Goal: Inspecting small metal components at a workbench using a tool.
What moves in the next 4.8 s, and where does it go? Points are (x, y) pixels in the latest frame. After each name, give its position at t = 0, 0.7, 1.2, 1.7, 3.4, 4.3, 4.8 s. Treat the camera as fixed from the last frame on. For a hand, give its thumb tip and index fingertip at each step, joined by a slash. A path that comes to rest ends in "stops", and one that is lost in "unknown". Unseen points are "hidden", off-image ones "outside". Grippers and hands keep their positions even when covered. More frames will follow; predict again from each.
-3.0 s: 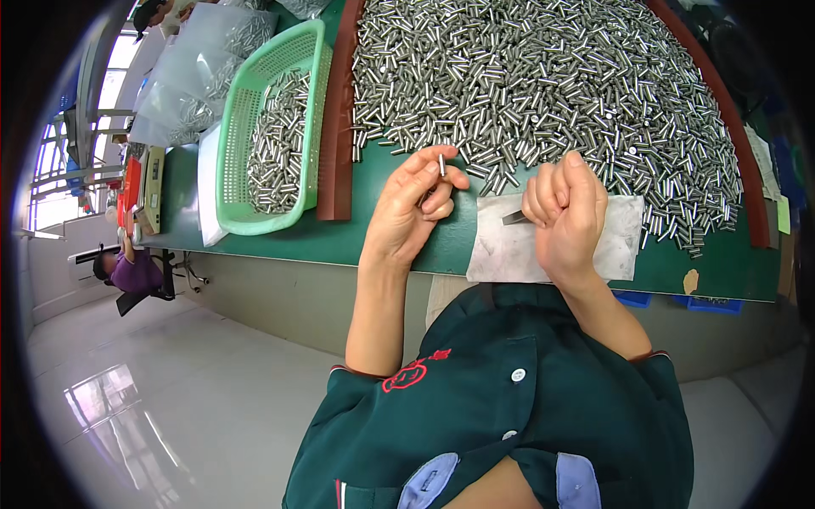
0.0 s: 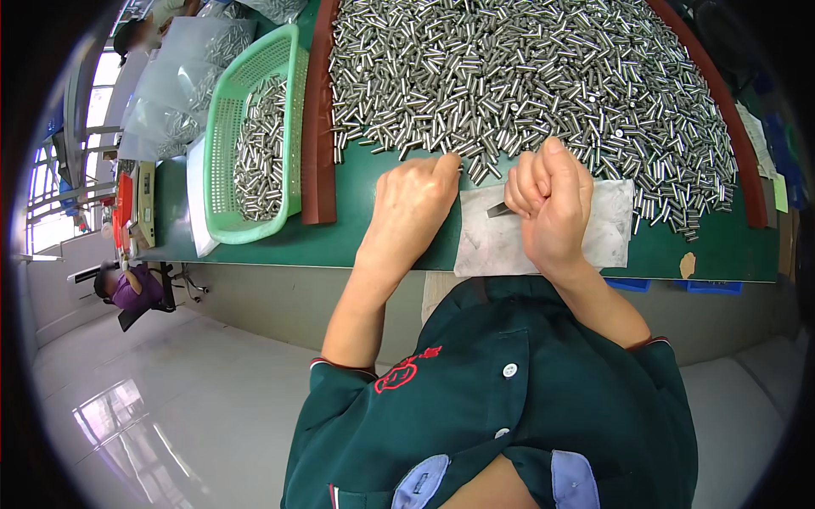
small steel pin: hidden hidden hidden hidden (416, 167) (456, 218) (453, 219)
left hand: (448, 174)/(446, 168) (427, 167)/(423, 160) (400, 160)/(411, 162) (408, 162)/(428, 149) (408, 170)/(409, 167) (472, 213)/(463, 211) (471, 214)/(464, 213)

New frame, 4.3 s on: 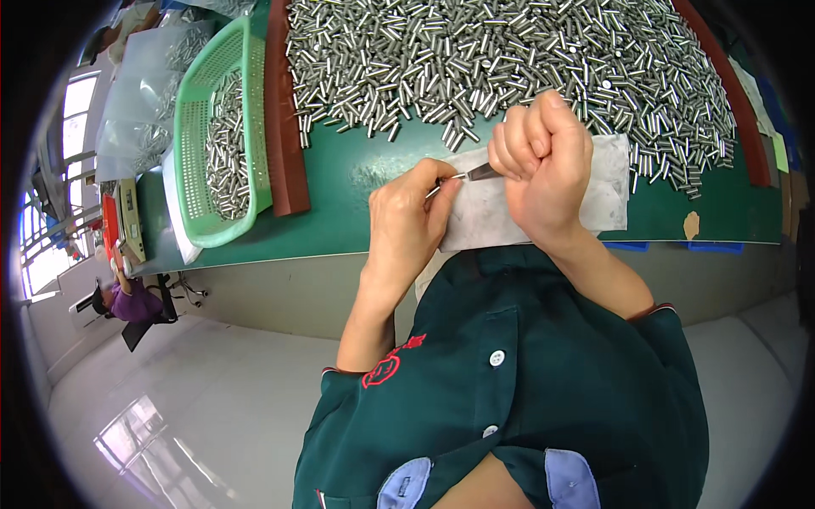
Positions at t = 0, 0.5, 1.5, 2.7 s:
small steel pin: (436, 190) (431, 192) (434, 193) (424, 169)
left hand: (452, 183)/(442, 182) (452, 184)/(444, 184) (453, 184)/(448, 182) (420, 174)/(419, 172)

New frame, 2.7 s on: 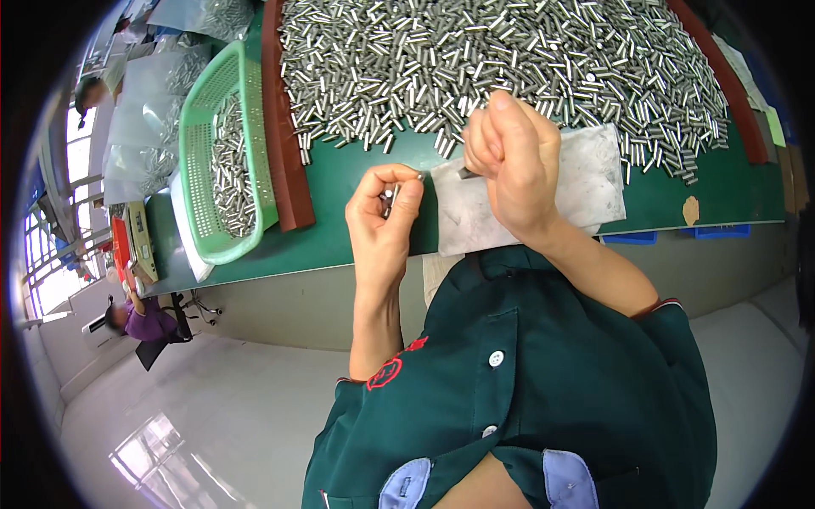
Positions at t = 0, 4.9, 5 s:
left hand: (415, 181)/(414, 180) (449, 189)/(438, 192) (449, 189)/(437, 193)
right hand: (498, 97)/(501, 152) (526, 93)/(524, 147) (522, 94)/(521, 148)

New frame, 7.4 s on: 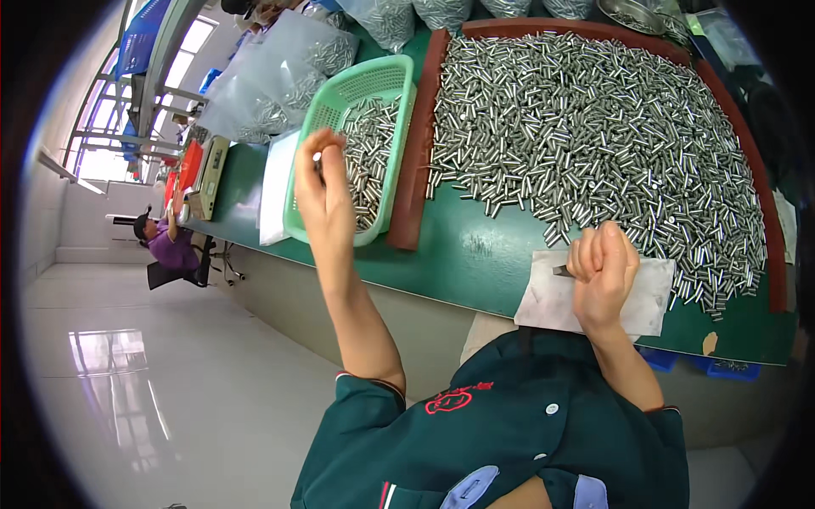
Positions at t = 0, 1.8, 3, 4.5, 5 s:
small steel pin: hidden (499, 222) (544, 265) (514, 237) hidden
left hand: (326, 150)/(329, 138) (494, 224)/(498, 221) (534, 269)/(532, 267) (504, 232)/(521, 225) (485, 212)/(490, 207)

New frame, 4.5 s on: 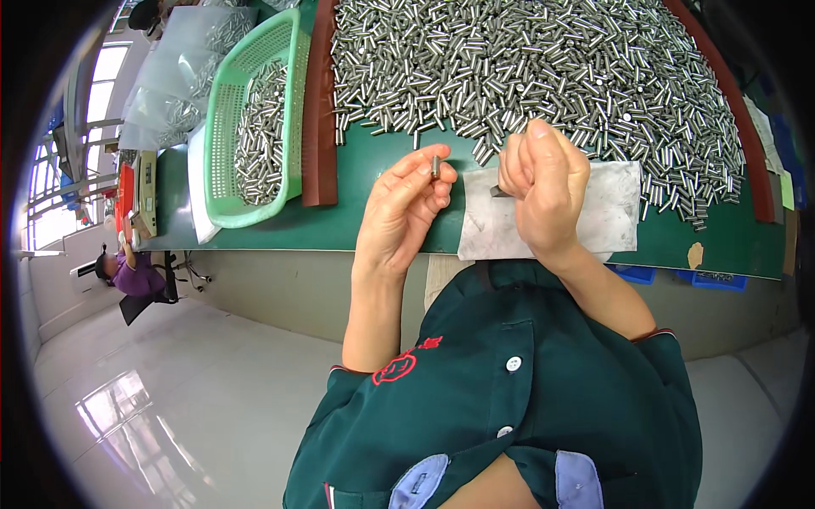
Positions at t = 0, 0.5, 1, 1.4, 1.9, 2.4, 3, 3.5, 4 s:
small steel pin: (416, 140) (414, 142) (426, 151) (409, 160) (396, 156) hidden hidden hidden hidden
small steel pin: hidden hidden hidden hidden hidden (410, 132) (415, 152) hidden hidden
left hand: (421, 163)/(442, 152) (401, 147)/(405, 139) (418, 157)/(415, 151) (399, 157)/(411, 147) (384, 151)/(401, 143) (407, 140)/(398, 141) (406, 148)/(415, 150) (420, 146)/(434, 157) (464, 162)/(464, 152)

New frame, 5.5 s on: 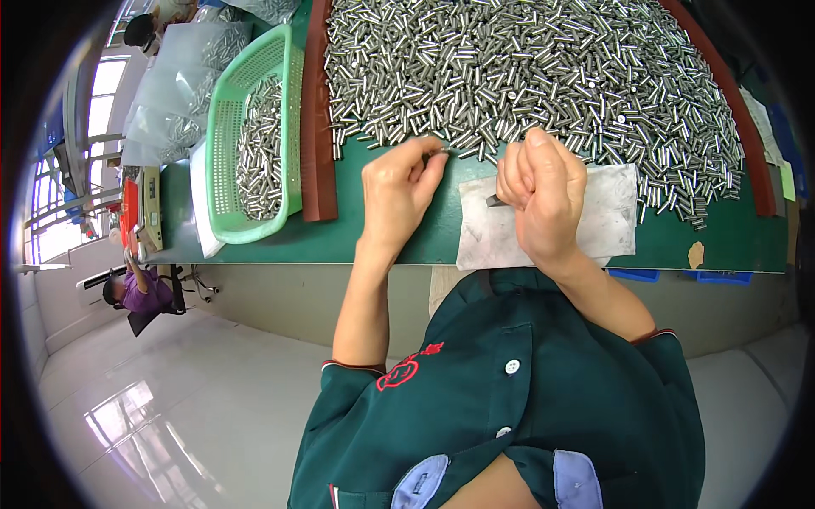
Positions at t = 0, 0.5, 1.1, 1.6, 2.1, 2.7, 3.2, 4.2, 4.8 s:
dark metal scraper blade: (494, 201) (492, 201) (495, 202) (506, 202) (509, 204) (507, 203) (506, 200) stops
few small steel pins: (444, 149) (423, 156) (432, 167) (474, 208) (475, 209) (474, 209) (476, 208) hidden (486, 199)
left hand: (432, 161)/(430, 154) (424, 161)/(423, 154) (435, 176)/(434, 169) (475, 213)/(470, 206) (474, 215)/(468, 210) (473, 214)/(467, 211) (474, 214)/(471, 203) unknown
right hand: (527, 138)/(528, 183) (532, 132)/(531, 182) (529, 137)/(530, 181) (560, 130)/(559, 183) (563, 130)/(560, 183) (554, 134)/(554, 185) (559, 134)/(552, 186) (566, 127)/(557, 178) (551, 128)/(544, 182)

